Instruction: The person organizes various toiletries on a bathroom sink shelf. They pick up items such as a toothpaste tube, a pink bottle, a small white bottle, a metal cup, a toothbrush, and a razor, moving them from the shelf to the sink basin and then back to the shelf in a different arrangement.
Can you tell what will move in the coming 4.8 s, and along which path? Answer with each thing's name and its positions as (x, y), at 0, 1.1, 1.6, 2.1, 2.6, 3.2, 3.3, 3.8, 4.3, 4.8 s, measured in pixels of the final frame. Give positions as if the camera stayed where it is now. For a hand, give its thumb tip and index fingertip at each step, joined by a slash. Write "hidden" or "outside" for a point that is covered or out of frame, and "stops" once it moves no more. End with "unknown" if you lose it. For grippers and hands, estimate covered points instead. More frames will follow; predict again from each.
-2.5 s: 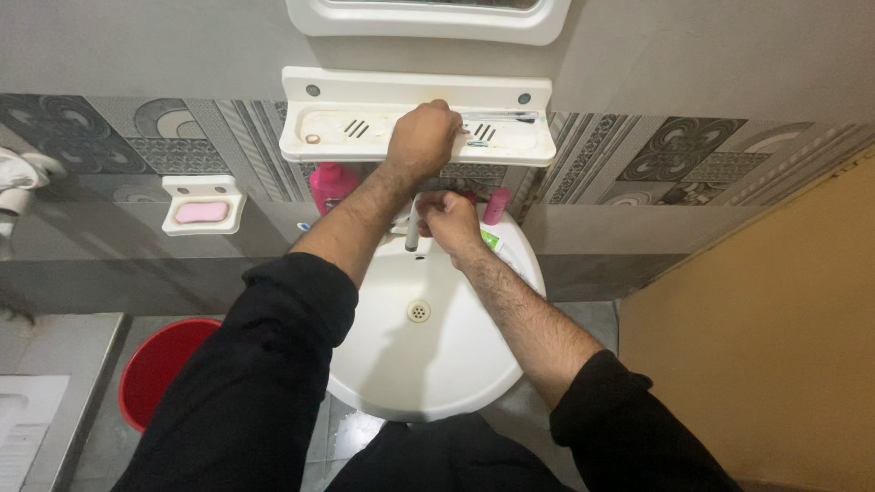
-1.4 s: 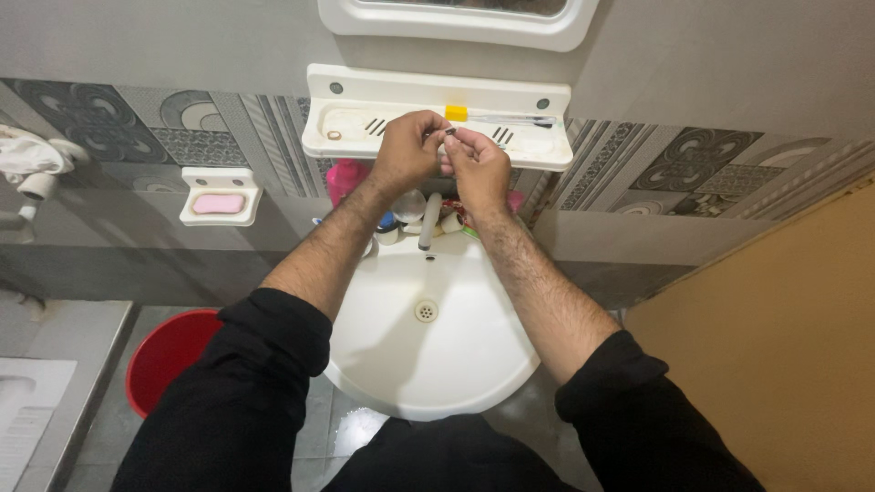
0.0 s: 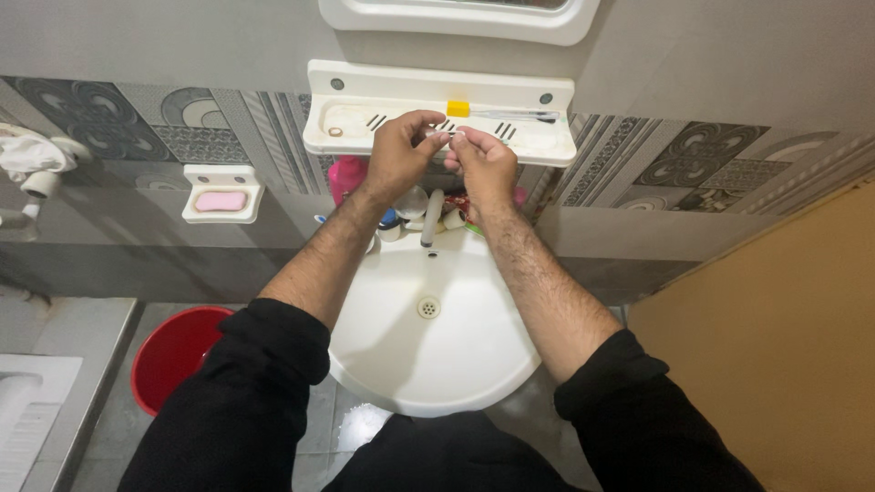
small silver metal clip: (443, 133) (398, 209) hidden hidden hidden hidden hidden hidden hidden hidden
small greenish metal clip: (501, 143) (501, 143) (501, 143) (501, 143) (501, 143) hidden hidden hidden (460, 128) (457, 131)
left hand: (443, 138)/(440, 123) (390, 215)/(383, 203) (400, 209)/(403, 200) (404, 203)/(411, 191) (493, 136)/(500, 115) (515, 137)/(501, 130) (515, 136)/(501, 134) (505, 112)/(495, 115) (457, 123)/(459, 123) (455, 126)/(458, 126)
right hand: (458, 138)/(459, 131) (441, 184)/(442, 178) (455, 190)/(455, 185) (441, 194)/(441, 188) (447, 194)/(445, 194) (476, 173)/(471, 175) (479, 177)/(474, 175) (492, 166)/(488, 160) (466, 132)/(463, 133) (463, 131)/(462, 127)

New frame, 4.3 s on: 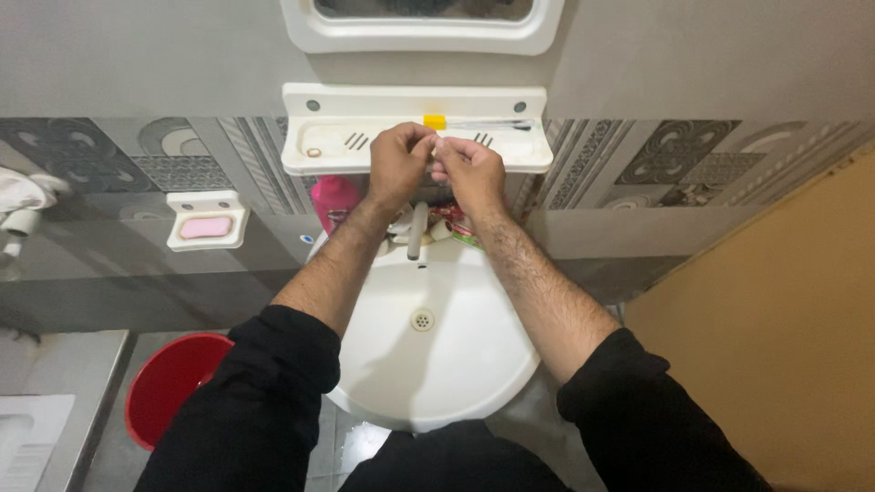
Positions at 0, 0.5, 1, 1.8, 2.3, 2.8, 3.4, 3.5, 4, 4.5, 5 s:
small greenish metal clip: (436, 142) (433, 145) (439, 153) (434, 161) (436, 161) (436, 165) (436, 161) (437, 162) (440, 152) (435, 159) (429, 156)
left hand: (432, 138)/(434, 137) (431, 140)/(435, 140) (432, 149)/(435, 151) (431, 158)/(436, 156) (432, 159)/(436, 167) (431, 164)/(436, 170) (430, 161)/(435, 163) (430, 162)/(434, 163) (429, 161)/(431, 149) (427, 160)/(437, 154) (424, 158)/(429, 150)
right hand: (441, 146)/(440, 146) (438, 145)/(438, 141) (447, 150)/(444, 144) (439, 165)/(438, 161) (441, 164)/(438, 159) (442, 165)/(438, 162) (442, 161)/(441, 158) (441, 161)/(439, 160) (447, 158)/(446, 143) (439, 151)/(440, 153) (436, 154)/(434, 157)

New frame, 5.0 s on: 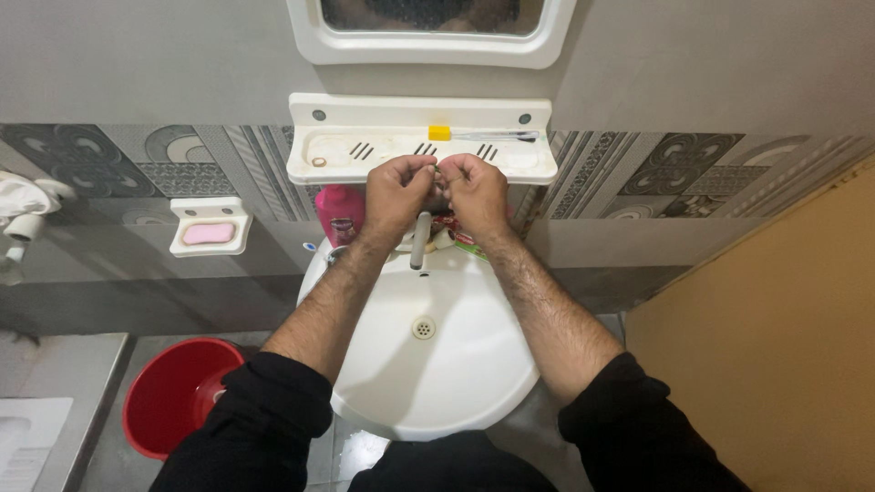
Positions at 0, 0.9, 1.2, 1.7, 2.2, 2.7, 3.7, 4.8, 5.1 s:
small greenish metal clip: (435, 168) (403, 213) (394, 228) hidden hidden hidden hidden hidden hidden
small copper-colored ring: (319, 161) (319, 161) (319, 161) (319, 161) hidden hidden (412, 173) (422, 176) (426, 177)
left hand: (430, 170)/(435, 162) (399, 218)/(397, 213) (390, 225)/(388, 230) (387, 225)/(388, 224) (334, 158)/(326, 152) (326, 165)/(306, 159) (409, 177)/(409, 167) (415, 183)/(421, 171) (424, 188)/(426, 168)
right hand: (442, 166)/(440, 168) (447, 177)/(438, 164) (448, 189)/(452, 169) (466, 200)/(469, 182) (442, 190)/(444, 176) (427, 187)/(429, 173) (423, 187)/(418, 179) (426, 181)/(423, 181) (433, 177)/(425, 181)

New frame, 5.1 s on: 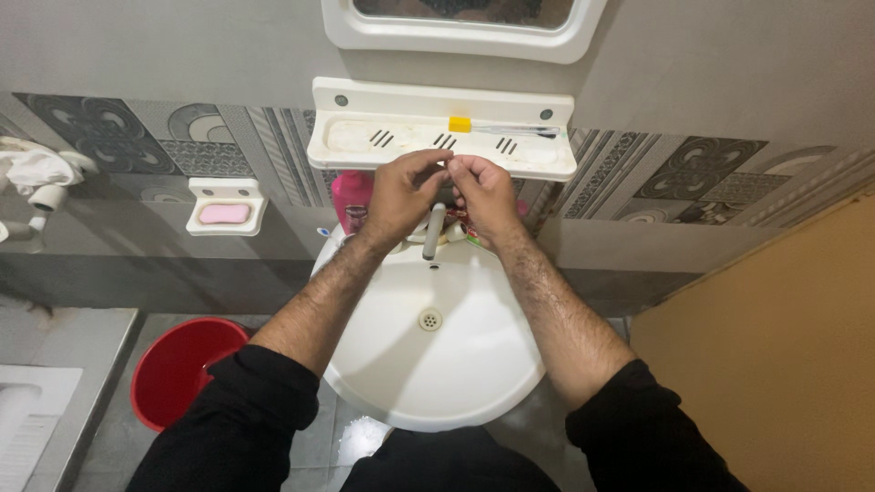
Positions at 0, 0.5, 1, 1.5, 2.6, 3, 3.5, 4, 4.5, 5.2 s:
clear toothbrush with yellow cap: (503, 127) (503, 127) (503, 127) (503, 127) (503, 127) (509, 124) (504, 123) (504, 122) (498, 141) (490, 153)
left hand: (443, 174)/(446, 155) (430, 169)/(436, 155) (431, 170)/(436, 161) (401, 219)/(405, 216) (433, 206)/(444, 199) (460, 127)/(467, 105) (460, 129)/(463, 121) (461, 128)/(464, 118) (450, 142)/(444, 120) (439, 129)/(428, 161)
right hand: (452, 164)/(444, 168) (449, 169)/(442, 171) (442, 170)/(439, 169) (454, 176)/(453, 175) (467, 175)/(466, 174) (475, 172)/(473, 163) (490, 173)/(488, 164) (511, 143)/(499, 150) (508, 136)/(503, 147) (499, 136)/(493, 161)

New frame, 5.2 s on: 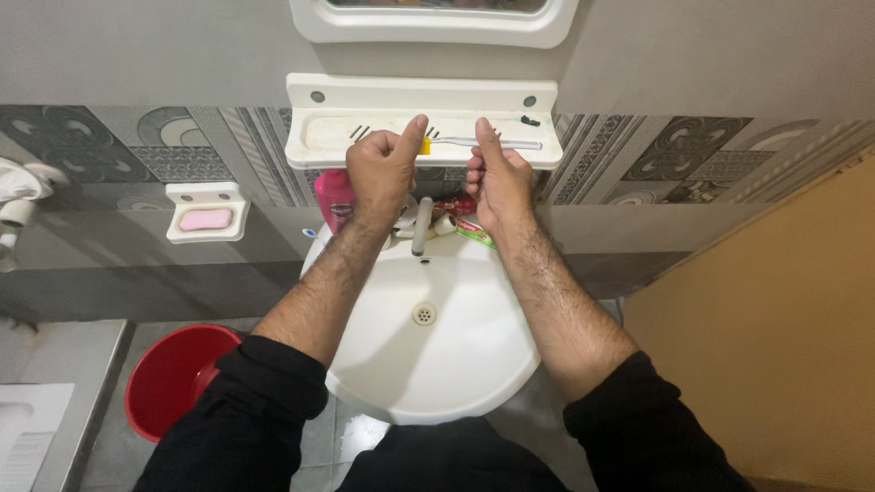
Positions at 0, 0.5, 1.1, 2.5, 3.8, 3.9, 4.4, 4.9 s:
clear toothbrush with yellow cap: (476, 144) (475, 130) (475, 127) (429, 155) (413, 195) stops
left hand: (421, 121)/(411, 156) (416, 131)/(411, 113) (397, 133)/(400, 107) (365, 169)/(362, 146) (375, 216)/(370, 197) (375, 216)/(370, 197) (374, 224)/(375, 203) (374, 225)/(378, 213)
right hand: (483, 125)/(479, 152) (484, 128)/(474, 129) (498, 128)/(495, 120) (454, 146)/(449, 150) (436, 185)/(437, 175) (435, 185)/(441, 175) (430, 190)/(445, 177) (428, 191)/(443, 180)

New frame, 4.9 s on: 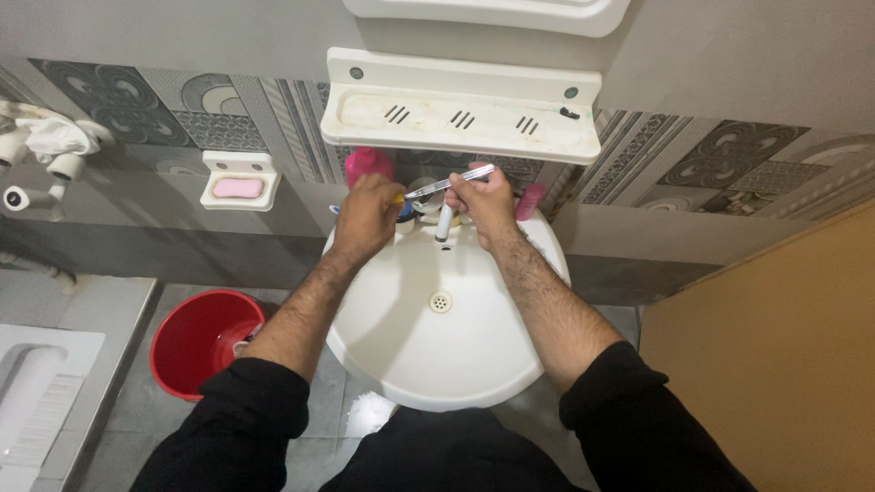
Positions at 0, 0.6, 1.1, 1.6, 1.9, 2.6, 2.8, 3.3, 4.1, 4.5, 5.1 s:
clear toothbrush with yellow cap: (440, 184) (420, 174) (417, 184) (423, 193) (426, 192) (425, 190) (424, 189) (423, 190) hidden hidden (394, 189)
left hand: (399, 207)/(404, 195) (384, 203)/(385, 190) (383, 210)/(385, 198) (385, 205)/(388, 194) (389, 202)/(390, 196) (385, 209)/(388, 195) (386, 207)/(388, 193) (390, 203)/(389, 196) (436, 169)/(436, 158) (446, 154)/(449, 143) (463, 148)/(467, 138)
right hand: (455, 177)/(471, 168) (449, 195)/(463, 173) (449, 201)/(457, 177) (451, 206)/(453, 181) (451, 207)/(453, 182) (454, 207)/(454, 184) (453, 206)/(454, 183) (454, 207)/(455, 183) (571, 105)/(568, 100) (571, 116)/(569, 116) (542, 110)/(543, 122)

